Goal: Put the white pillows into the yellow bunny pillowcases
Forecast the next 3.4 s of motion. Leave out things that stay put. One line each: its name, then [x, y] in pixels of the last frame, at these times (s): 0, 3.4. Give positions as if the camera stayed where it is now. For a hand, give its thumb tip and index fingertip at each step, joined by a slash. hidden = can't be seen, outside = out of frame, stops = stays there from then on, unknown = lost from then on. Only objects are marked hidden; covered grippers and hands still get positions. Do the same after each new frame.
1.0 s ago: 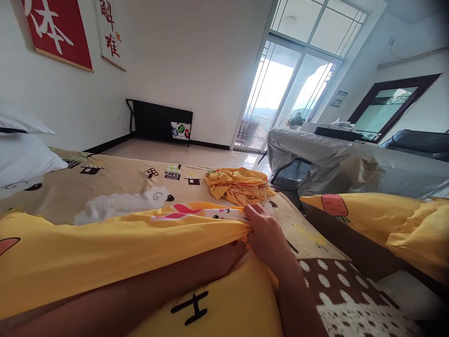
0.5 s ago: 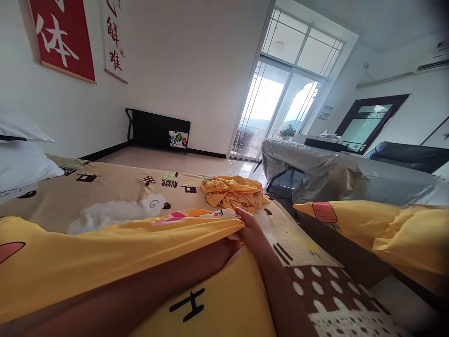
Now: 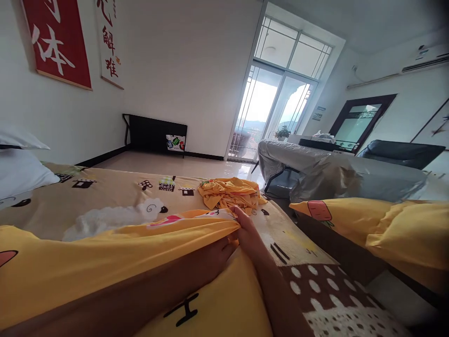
yellow bunny pillowcase with pillow inside: [123, 265] [132, 264]
left hand: [229, 255]/[235, 241] [225, 246]/[236, 234]

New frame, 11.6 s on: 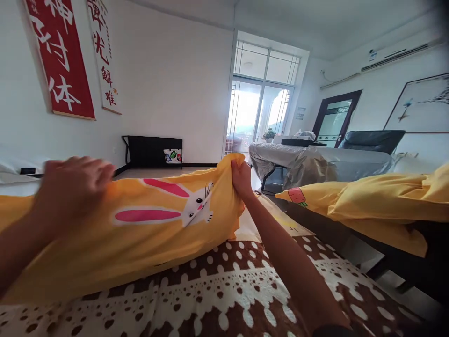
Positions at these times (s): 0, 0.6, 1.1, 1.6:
yellow bunny pillowcase with pillow inside: [123, 229] [137, 232] [145, 231] [155, 234]
left hand: [129, 170]/[127, 170] [207, 159]/[190, 174] [216, 173]/[192, 177] [223, 178]/[218, 181]
right hand: [231, 159]/[231, 167] [244, 175]/[240, 174] [241, 193]/[241, 201] [247, 175]/[241, 181]

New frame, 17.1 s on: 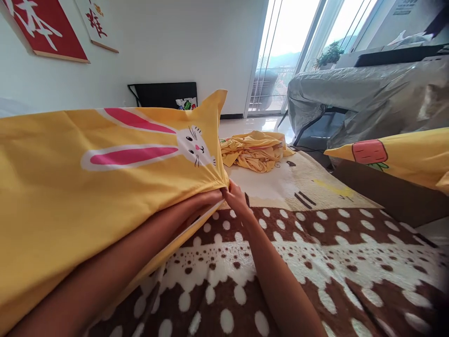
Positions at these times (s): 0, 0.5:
yellow bunny pillowcase with pillow inside: [98, 192] [89, 192]

